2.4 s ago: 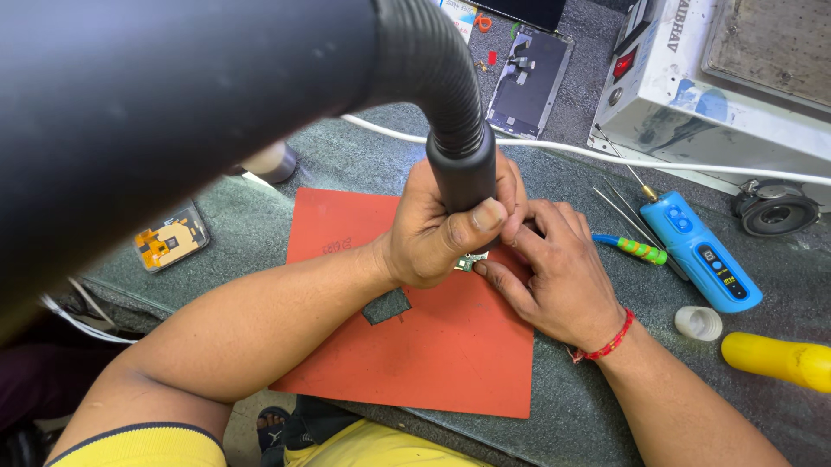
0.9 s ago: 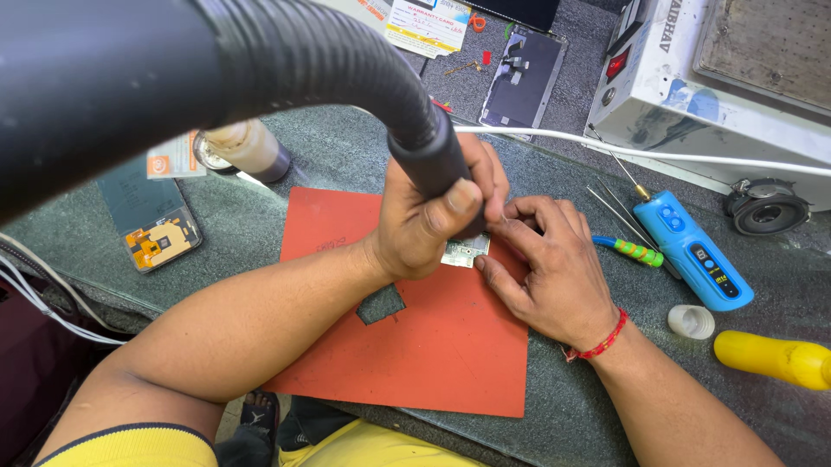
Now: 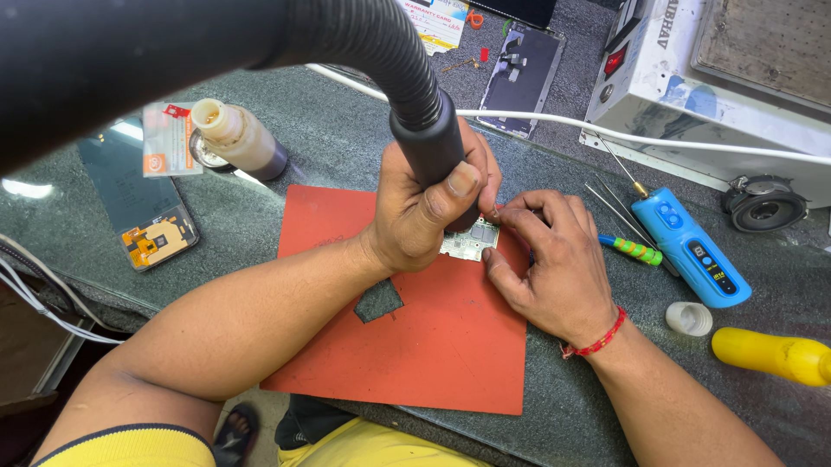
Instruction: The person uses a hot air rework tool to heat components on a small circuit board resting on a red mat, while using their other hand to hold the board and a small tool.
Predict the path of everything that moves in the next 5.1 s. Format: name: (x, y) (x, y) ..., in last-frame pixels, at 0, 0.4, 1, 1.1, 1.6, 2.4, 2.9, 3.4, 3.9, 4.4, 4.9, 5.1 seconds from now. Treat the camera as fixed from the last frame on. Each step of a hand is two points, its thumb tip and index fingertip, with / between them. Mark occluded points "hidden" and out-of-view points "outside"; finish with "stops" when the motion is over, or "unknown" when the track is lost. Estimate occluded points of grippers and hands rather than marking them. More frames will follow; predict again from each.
black hot air rework gun with ribbed hose: (430, 143) (437, 150) (433, 147) (434, 146) (435, 149) (441, 157) (434, 144) (433, 138) (440, 149) (434, 144) (438, 143) (442, 152)
left hand: (470, 173)/(476, 185) (477, 186)/(479, 196) (473, 178)/(477, 192) (473, 180)/(476, 191) (474, 182)/(474, 196) (479, 195)/(478, 204) (473, 179)/(479, 191) (469, 172)/(476, 187) (481, 183)/(486, 193) (478, 177)/(484, 187) (479, 177)/(479, 192) (479, 184)/(483, 197)

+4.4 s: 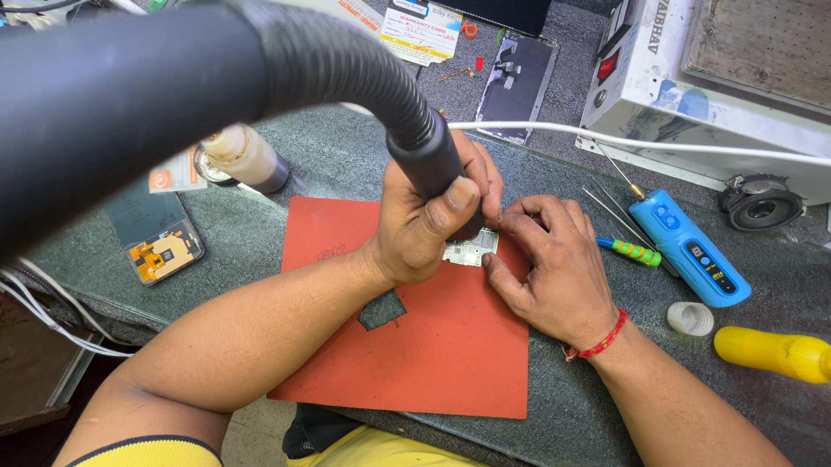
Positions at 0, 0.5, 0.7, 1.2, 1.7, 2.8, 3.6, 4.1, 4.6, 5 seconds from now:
black hot air rework gun with ribbed hose: (426, 157) (430, 156) (434, 164) (431, 157) (426, 159) (436, 170) (431, 165) (433, 164) (438, 170) (441, 175)
left hand: (469, 189)/(476, 197) (470, 188)/(473, 202) (471, 196)/(476, 206) (470, 190)/(472, 206) (466, 194)/(477, 201) (472, 208)/(480, 211) (468, 200)/(478, 203) (471, 200)/(474, 209) (476, 207)/(478, 215) (478, 212)/(484, 214)

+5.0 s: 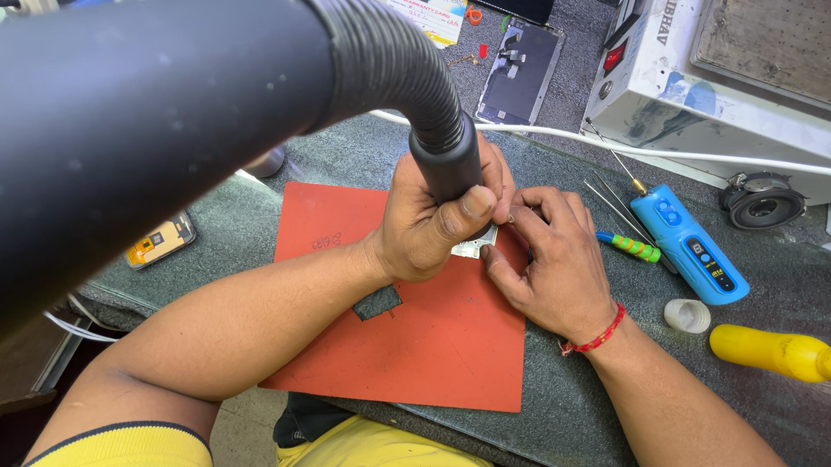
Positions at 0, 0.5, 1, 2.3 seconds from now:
left hand: (486, 200)/(489, 203) (487, 208)/(490, 206) (482, 200)/(493, 195) (496, 213)/(508, 204)

